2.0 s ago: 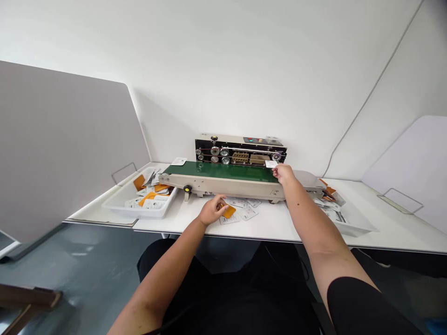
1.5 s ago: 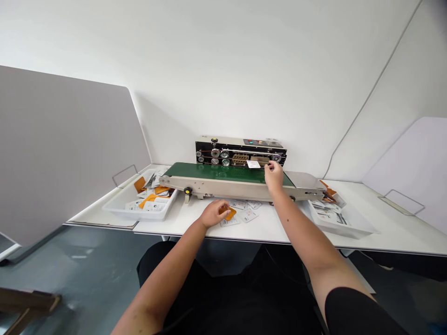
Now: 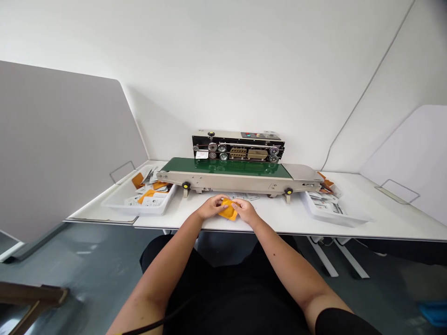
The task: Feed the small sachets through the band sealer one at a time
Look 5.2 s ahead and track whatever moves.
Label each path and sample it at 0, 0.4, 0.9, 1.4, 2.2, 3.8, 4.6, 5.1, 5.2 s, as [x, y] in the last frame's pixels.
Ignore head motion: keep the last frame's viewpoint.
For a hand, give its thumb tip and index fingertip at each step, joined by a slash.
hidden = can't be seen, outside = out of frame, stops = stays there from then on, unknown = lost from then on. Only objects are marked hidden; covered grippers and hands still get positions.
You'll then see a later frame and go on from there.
orange sachet: [228, 210] [229, 211] [229, 209] [226, 213] [227, 214] [291, 155] [256, 151] stops
white sachet: [225, 213] [225, 213] [225, 213] [225, 213] [225, 213] [225, 213] [227, 212] [231, 206] [231, 205]
left hand: [228, 207]/[230, 201] [228, 205]/[227, 200] [227, 202]/[224, 197] [227, 205]/[224, 200] [227, 203]/[223, 198] [230, 220]/[234, 208] [227, 218]/[234, 211] [224, 210]/[231, 202] [225, 206]/[231, 202]
right hand: [232, 204]/[229, 204] [234, 203]/[233, 202] [238, 200]/[238, 202] [234, 204]/[234, 204] [236, 202]/[238, 203] [292, 158]/[289, 157] [266, 170]/[264, 164] [231, 213]/[230, 199] [232, 212]/[231, 198]

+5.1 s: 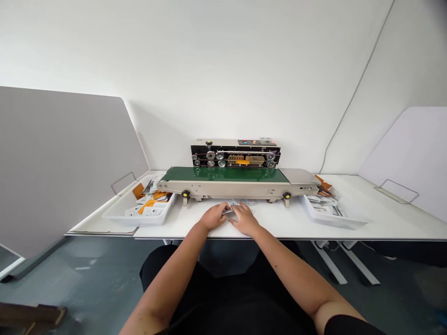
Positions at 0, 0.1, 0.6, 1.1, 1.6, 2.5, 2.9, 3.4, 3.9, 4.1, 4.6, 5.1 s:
white sachet: [230, 213] [230, 212] [232, 207] [230, 213] [230, 213] [250, 178] [283, 164] [260, 163] [242, 164] stops
white sachet: [245, 214] [245, 214] [245, 214] [245, 214] [245, 214] [245, 214] [245, 214] [245, 214] [235, 219] [236, 219] [237, 219] [235, 225]
left hand: [223, 217]/[230, 209] [224, 214]/[230, 209] [229, 212]/[225, 212] [225, 207]/[227, 204] [225, 207]/[226, 204] [223, 206]/[221, 203] [226, 209]/[223, 206] [228, 213]/[228, 208] [234, 225]/[237, 213] [233, 223]/[237, 213] [232, 221]/[235, 211] [232, 217]/[233, 215]
right hand: [231, 220]/[230, 207] [232, 220]/[231, 205] [237, 210]/[234, 209] [239, 211]/[235, 207] [239, 211]/[237, 209] [258, 183]/[258, 178] [285, 167]/[284, 164] [269, 163]/[270, 161] [235, 225]/[233, 211] [237, 223]/[234, 211] [245, 216]/[241, 212] [233, 218]/[233, 219]

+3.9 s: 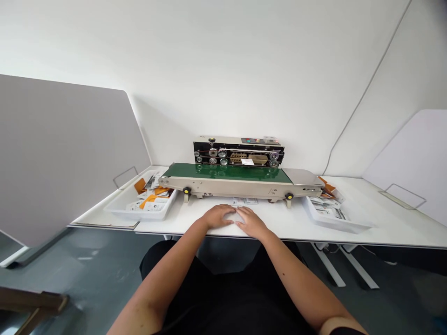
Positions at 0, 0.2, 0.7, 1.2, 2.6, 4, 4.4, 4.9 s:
white sachet: [235, 217] [237, 216] [238, 217] [236, 223] [271, 162] [253, 151] stops
white sachet: hidden hidden hidden hidden hidden hidden [279, 216] [261, 210]
white sachet: hidden hidden hidden hidden [237, 201] [256, 202] [257, 200] [250, 205]
left hand: [234, 223]/[238, 211] [234, 221]/[237, 211] [233, 218]/[236, 208] [233, 215]/[233, 213] [229, 212]/[226, 214] [256, 210]/[254, 197] [257, 204]/[254, 197] [258, 217]/[264, 204]
right hand: [236, 223]/[234, 209] [238, 221]/[235, 209] [246, 215]/[242, 210] [233, 216]/[233, 217] [271, 160]/[274, 159] [332, 195]/[329, 191] [276, 218]/[269, 214] [259, 217]/[261, 202]

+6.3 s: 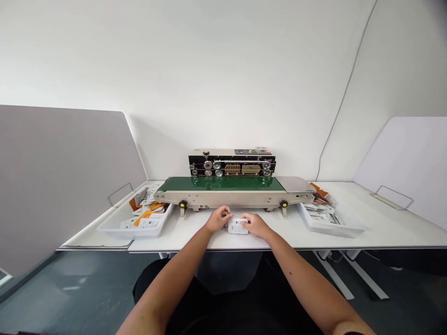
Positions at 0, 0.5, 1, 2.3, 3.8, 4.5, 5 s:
white sachet: [238, 226] [277, 166] [276, 170] [232, 172] [232, 172] hidden hidden
white sachet: [233, 228] [233, 228] [233, 228] [234, 219] [235, 212] [273, 170] [258, 171]
right hand: [242, 222]/[242, 222] [277, 170]/[279, 168] [274, 174]/[276, 171] [238, 223]/[235, 218] [245, 214]/[238, 213] [273, 171]/[275, 171] [262, 171]/[262, 170]

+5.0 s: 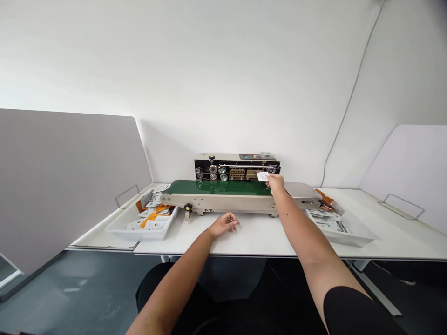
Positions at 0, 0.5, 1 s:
white sachet: [263, 176] [283, 176] [262, 177]
right hand: [267, 176]/[268, 175] [282, 176]/[283, 174] [268, 173]/[269, 175]

